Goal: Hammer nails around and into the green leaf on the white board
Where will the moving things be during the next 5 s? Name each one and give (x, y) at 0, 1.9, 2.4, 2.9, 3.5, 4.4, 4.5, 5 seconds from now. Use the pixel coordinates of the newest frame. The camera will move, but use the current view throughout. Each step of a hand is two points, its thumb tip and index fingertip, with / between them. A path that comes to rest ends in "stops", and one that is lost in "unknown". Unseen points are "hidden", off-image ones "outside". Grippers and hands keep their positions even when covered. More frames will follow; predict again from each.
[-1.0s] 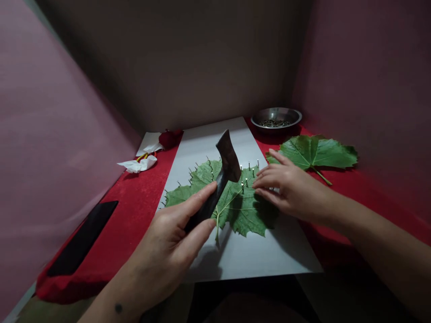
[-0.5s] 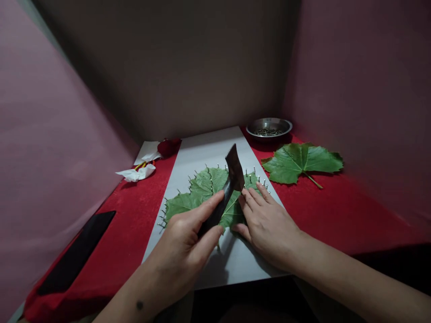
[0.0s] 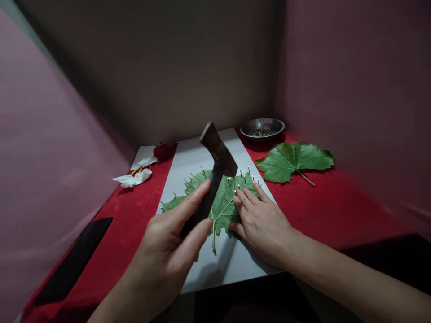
hammer with dark handle: (211, 190) hidden hidden hidden (114, 254) (122, 255) (122, 255) (119, 265)
small metal nail: hidden hidden hidden (262, 120) (235, 167) (246, 158) stops
right hand: (228, 223)/(234, 197) (264, 131)/(261, 131) (259, 135)/(260, 134) (261, 119)/(261, 120) (237, 155)/(241, 154) (243, 152)/(250, 155) (242, 153)/(250, 156) (242, 156)/(248, 159)

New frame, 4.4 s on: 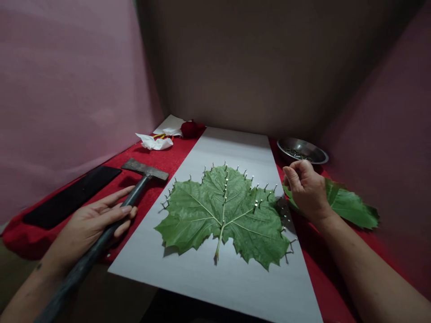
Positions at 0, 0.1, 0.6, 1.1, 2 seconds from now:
hammer with dark handle: (121, 214) (121, 214) (115, 223) (119, 221) (119, 220)
right hand: (284, 168)/(288, 174) (283, 168)/(288, 175) (281, 171)/(283, 177) (276, 174)/(279, 176) (276, 173)/(278, 174)

